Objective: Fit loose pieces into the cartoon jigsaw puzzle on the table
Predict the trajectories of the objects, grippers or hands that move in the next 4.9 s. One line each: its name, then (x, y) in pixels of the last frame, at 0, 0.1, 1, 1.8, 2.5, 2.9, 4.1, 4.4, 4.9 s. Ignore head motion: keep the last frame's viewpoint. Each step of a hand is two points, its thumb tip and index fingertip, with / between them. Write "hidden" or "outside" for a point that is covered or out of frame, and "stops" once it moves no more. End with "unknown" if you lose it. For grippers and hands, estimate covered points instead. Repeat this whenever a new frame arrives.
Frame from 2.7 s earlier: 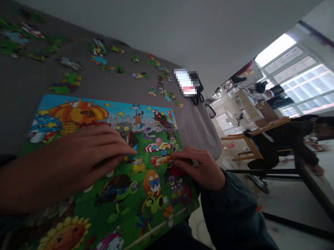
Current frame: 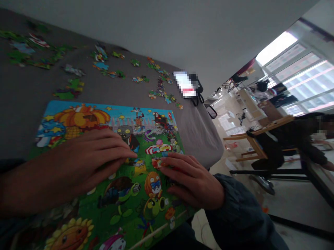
orange pumpkin puzzle piece: (151, 60) (151, 60) (151, 60) (151, 60) (129, 61) (116, 62) (95, 68) (87, 69) (93, 81)
left hand: (124, 160)/(133, 158) (124, 160)/(133, 159) (85, 114)/(97, 112) (145, 59)/(147, 51) (126, 72)/(126, 68) (121, 71)/(122, 65) (102, 79)/(102, 73) (99, 78)/(97, 73) (97, 90)/(98, 84)
right hand: (170, 189)/(160, 171) (173, 189)/(161, 171) (168, 97)/(165, 89) (161, 98)/(157, 94) stops

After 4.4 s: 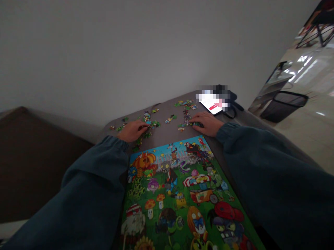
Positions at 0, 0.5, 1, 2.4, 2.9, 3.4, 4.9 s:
green puzzle piece with red marking: hidden hidden hidden (146, 176) (125, 175) (145, 179) (149, 177)
orange pumpkin puzzle piece: (143, 128) (146, 134) (135, 160) hidden hidden (132, 189) (135, 184)
left hand: (149, 130)/(148, 126) (149, 138)/(150, 132) (136, 164)/(136, 166) (145, 186)/(143, 188) (126, 180)/(131, 179) (143, 205)/(134, 196) (145, 198)/(146, 185)

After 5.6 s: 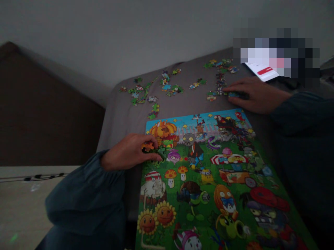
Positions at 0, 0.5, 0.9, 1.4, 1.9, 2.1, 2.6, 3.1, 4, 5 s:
orange pumpkin puzzle piece: (148, 147) (147, 142) (149, 141) (172, 145) (177, 151) (179, 150) (177, 141) (177, 139) (170, 135) (170, 138)
left hand: (162, 157)/(156, 151) (162, 146)/(150, 146) (163, 146)/(150, 145) (175, 151)/(177, 139) (175, 154)/(178, 141) (174, 153)/(178, 141) (170, 152)/(181, 142) (173, 148)/(184, 125) (164, 137)/(173, 129) (173, 150)/(173, 132)

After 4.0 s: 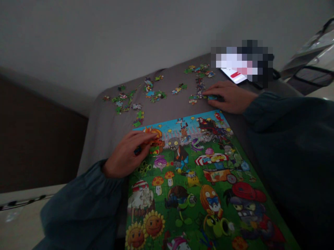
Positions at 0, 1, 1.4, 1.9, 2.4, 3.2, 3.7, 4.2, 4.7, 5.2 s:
orange pumpkin puzzle piece: (156, 142) (156, 145) (151, 141) (151, 140) (153, 138) (153, 140) (152, 138) (153, 140) (147, 141) (147, 141)
left hand: (150, 145)/(158, 135) (160, 157)/(159, 139) (158, 143)/(158, 133) (157, 142)/(159, 134) (154, 141)/(156, 132) (157, 144)/(160, 134) (156, 142)/(158, 133) (153, 143)/(157, 139) (149, 142)/(152, 143) (119, 103)/(125, 103)

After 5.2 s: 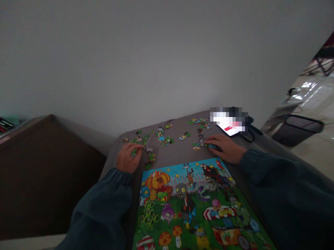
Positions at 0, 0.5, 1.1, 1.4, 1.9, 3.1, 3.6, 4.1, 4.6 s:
blue sky puzzle piece: (161, 139) (161, 139) (160, 138) (161, 137) (172, 171) (167, 170) (167, 169) stops
multicolored cartoon puzzle piece: (196, 147) (196, 147) (196, 147) (196, 147) (196, 147) (195, 148) (198, 150) (216, 190) (224, 218)
left hand: (140, 147)/(144, 147) (138, 148)/(140, 147) (164, 136)/(163, 131) (165, 138)/(165, 134) (169, 169)/(176, 169) (173, 176)/(174, 167) (172, 174)/(175, 169) (173, 169)/(173, 167) (174, 168)/(172, 166)
right hand: (210, 149)/(202, 144) (208, 147)/(202, 143) (208, 147)/(200, 144) (209, 147)/(201, 144) (209, 148)/(202, 144) (197, 150)/(193, 147) (200, 149)/(196, 149) (220, 196)/(217, 195) (227, 224)/(225, 225)

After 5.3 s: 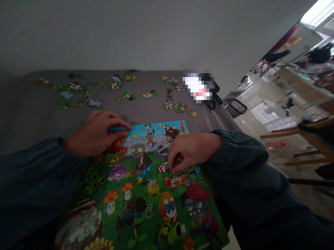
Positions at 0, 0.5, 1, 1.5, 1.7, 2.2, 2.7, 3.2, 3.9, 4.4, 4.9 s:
multicolored cartoon puzzle piece: (171, 172) (169, 165) (177, 170) (178, 171) (179, 170) (178, 170) hidden hidden hidden hidden hidden
dark green puzzle piece: (180, 107) (180, 107) (180, 107) (183, 107) (179, 107) (169, 126) (160, 181) (160, 217) (152, 215) (146, 212) (146, 213)
left hand: (128, 131)/(128, 130) (126, 130)/(127, 130) (128, 129)/(126, 128) (163, 214)/(179, 187) (165, 209)/(177, 186) (166, 207)/(177, 185) (139, 160)/(147, 154) (141, 168)/(154, 146) (129, 149)/(140, 137) (132, 152)/(140, 138) (131, 149)/(140, 139)
right hand: (173, 177)/(173, 174) (168, 169)/(176, 160) (179, 112)/(176, 105) (179, 109)/(176, 107) (177, 108)/(175, 108) (173, 129)/(164, 124) (169, 189)/(154, 190) (167, 235)/(161, 224) (174, 230)/(156, 233) (160, 210)/(149, 227) (162, 216)/(149, 235)

